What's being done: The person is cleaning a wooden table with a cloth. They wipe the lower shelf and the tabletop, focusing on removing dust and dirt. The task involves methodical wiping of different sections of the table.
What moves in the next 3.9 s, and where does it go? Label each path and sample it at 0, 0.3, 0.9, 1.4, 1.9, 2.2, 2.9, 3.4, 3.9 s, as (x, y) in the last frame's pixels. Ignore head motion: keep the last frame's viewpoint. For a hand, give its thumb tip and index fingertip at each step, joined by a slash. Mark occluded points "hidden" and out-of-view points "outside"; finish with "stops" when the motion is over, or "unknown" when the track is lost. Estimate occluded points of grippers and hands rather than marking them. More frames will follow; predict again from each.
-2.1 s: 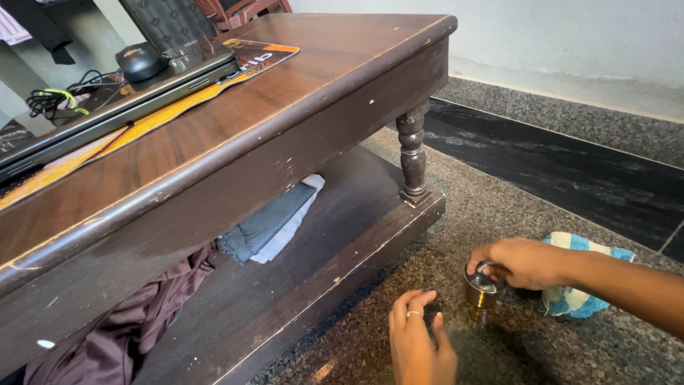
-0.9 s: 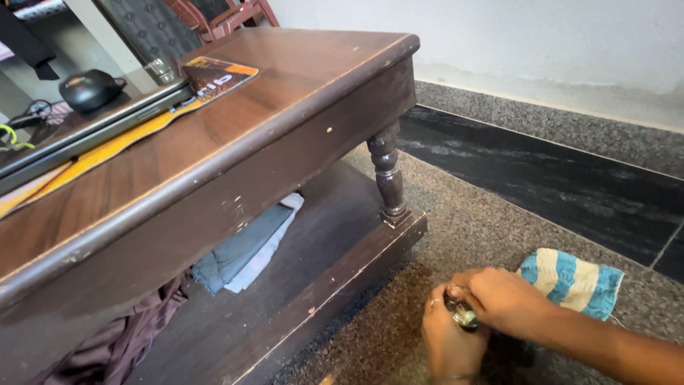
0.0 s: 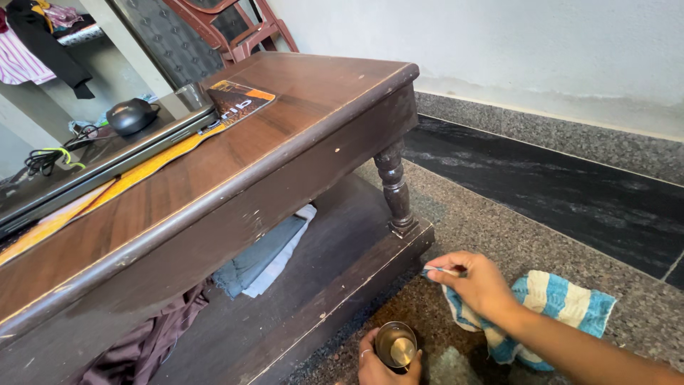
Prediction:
blue and white striped cloth: (540, 313) (532, 307) (506, 296) (492, 296) (501, 290) (509, 295) (508, 287) (486, 289) (482, 288)
left hand: (416, 355)/(376, 327) (422, 351)/(353, 304) (379, 270)/(342, 242) (376, 266)/(347, 237) (373, 267)/(349, 237) (369, 259)/(351, 237) (372, 271)/(357, 241) (370, 255)/(355, 237) (368, 258)/(358, 231)
right hand: (429, 275)/(428, 268) (418, 261)/(420, 252) (421, 230)/(420, 228) (427, 222)/(426, 221) (414, 242)/(411, 234) (433, 233)/(439, 228) (422, 248)/(423, 243) (423, 241)/(428, 237) (415, 251)/(418, 247)

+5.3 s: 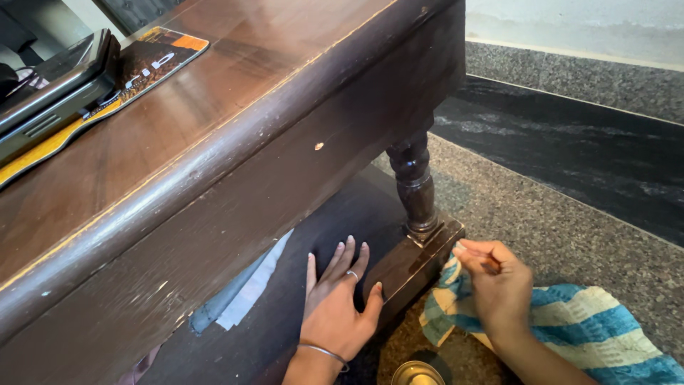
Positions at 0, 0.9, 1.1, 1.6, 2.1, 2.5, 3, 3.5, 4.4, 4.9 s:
blue and white striped cloth: (545, 329) (543, 328) (545, 328) (536, 327) (529, 317) (533, 313) (533, 319) (519, 326) (485, 354) (502, 329)
left hand: (378, 289)/(362, 247) (369, 293)/(360, 248) (365, 296)/(349, 244) (357, 286)/(347, 244) (357, 289)/(345, 244) (357, 292)/(344, 246) (351, 291)/(344, 245) (348, 286)/(342, 244) (338, 296)/(313, 252) (341, 296)/(320, 254)
right hand: (459, 252)/(461, 246) (421, 291)/(396, 270) (424, 256)/(419, 245) (404, 253)/(395, 244) (399, 294)/(387, 237) (399, 291)/(400, 245) (385, 292)/(397, 247) (410, 310)/(392, 268) (359, 298)/(350, 264) (430, 323)/(396, 291)

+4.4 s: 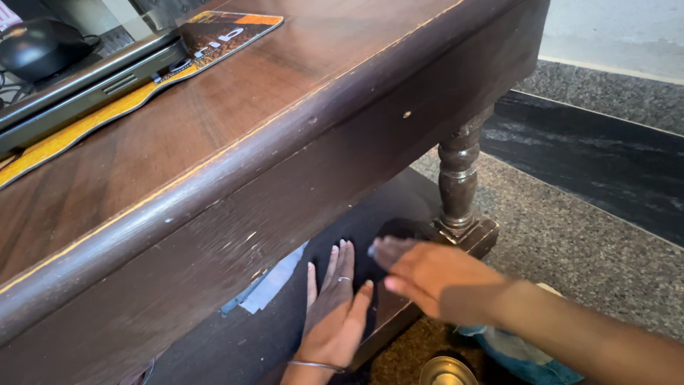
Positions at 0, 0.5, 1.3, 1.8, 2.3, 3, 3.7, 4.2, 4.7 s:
blue and white striped cloth: (518, 348) (533, 325) (526, 325) (534, 319) (532, 318) (503, 346) (512, 329) (527, 332) (534, 316)
left hand: (366, 286)/(342, 243) (370, 286)/(349, 246) (372, 291)/(348, 245) (374, 294)/(348, 246) (374, 291)/(348, 245) (370, 295)/(349, 246) (378, 293)/(357, 252) (459, 312)/(464, 265) (455, 265)/(489, 160)
right hand: (390, 288)/(379, 256) (457, 317)/(426, 283) (451, 322)/(429, 288) (449, 334)/(428, 305) (442, 324)/(427, 302) (464, 345)/(443, 289) (505, 283)/(471, 235) (488, 234)/(490, 226) (500, 225)/(490, 211)

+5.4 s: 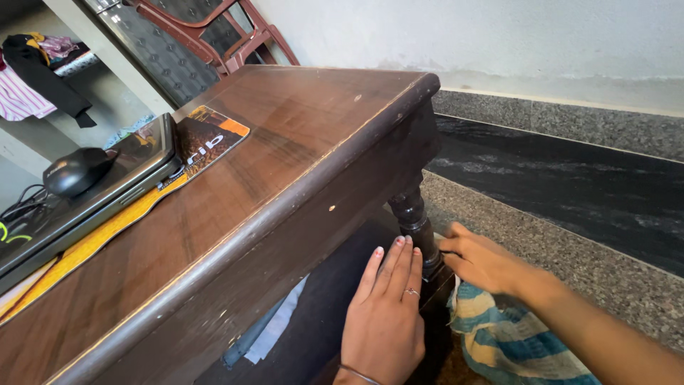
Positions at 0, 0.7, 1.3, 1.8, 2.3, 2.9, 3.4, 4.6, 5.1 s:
blue and white striped cloth: (502, 337) (488, 335) (492, 338) (525, 336) (531, 340) (528, 340) (504, 345) (477, 344) (472, 344)
left hand: (416, 316)/(412, 252) (436, 306)/(401, 256) (445, 313)/(409, 257) (437, 311)/(413, 257) (438, 316)/(414, 260) (434, 314)/(410, 261) (431, 301)/(414, 257) (406, 281)/(395, 257) (400, 280)/(394, 256)
right hand: (448, 259)/(440, 254) (460, 261)/(455, 248) (450, 279)/(457, 232) (446, 284)/(452, 236) (449, 293)/(452, 248) (462, 320)/(425, 275) (436, 306)/(422, 277) (422, 278)/(416, 265) (422, 276)/(427, 271)

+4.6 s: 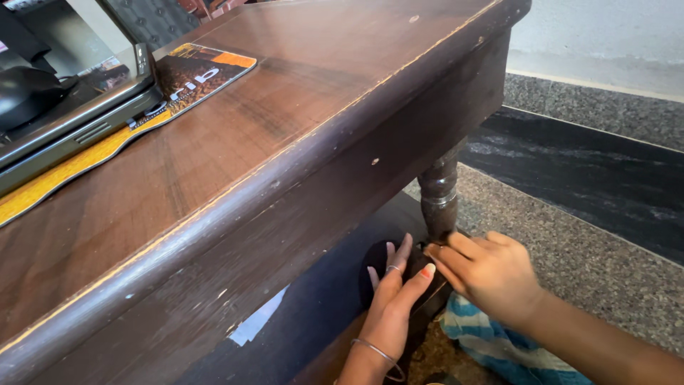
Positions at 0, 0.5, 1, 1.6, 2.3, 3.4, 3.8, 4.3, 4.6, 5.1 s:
blue and white striped cloth: (500, 342) (495, 341) (498, 346) (498, 333) (508, 338) (490, 330) (503, 342) (504, 343) (495, 350) (492, 345)
left hand: (424, 267)/(407, 239) (418, 266)/(405, 238) (411, 263)/(406, 239) (422, 268)/(414, 243) (436, 272)/(419, 244) (437, 273)/(421, 243) (435, 271)/(419, 244) (428, 270)/(414, 245) (421, 266)/(409, 242) (422, 267)/(411, 239)
right hand: (438, 264)/(433, 250) (440, 263)/(446, 257) (449, 259)/(457, 255) (473, 238)/(473, 233) (464, 248)/(456, 243) (463, 234)/(454, 229) (466, 261)/(457, 256) (451, 266)/(461, 262) (432, 263)/(430, 248) (434, 254)/(429, 238)

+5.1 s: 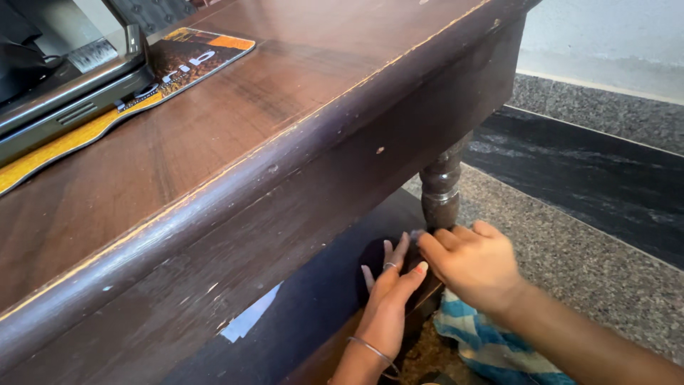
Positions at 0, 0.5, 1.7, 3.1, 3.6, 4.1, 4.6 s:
blue and white striped cloth: (486, 344) (488, 344) (492, 324) (552, 331) (558, 331) (508, 313) (494, 320)
left hand: (418, 266)/(407, 238) (422, 271)/(407, 240) (428, 276)/(410, 238) stops
right hand: (430, 253)/(426, 237) (439, 252)/(447, 249) (455, 217)/(447, 210) (462, 246)/(456, 200) (461, 272)/(449, 206) (461, 227)/(450, 214) (447, 245)/(436, 227)

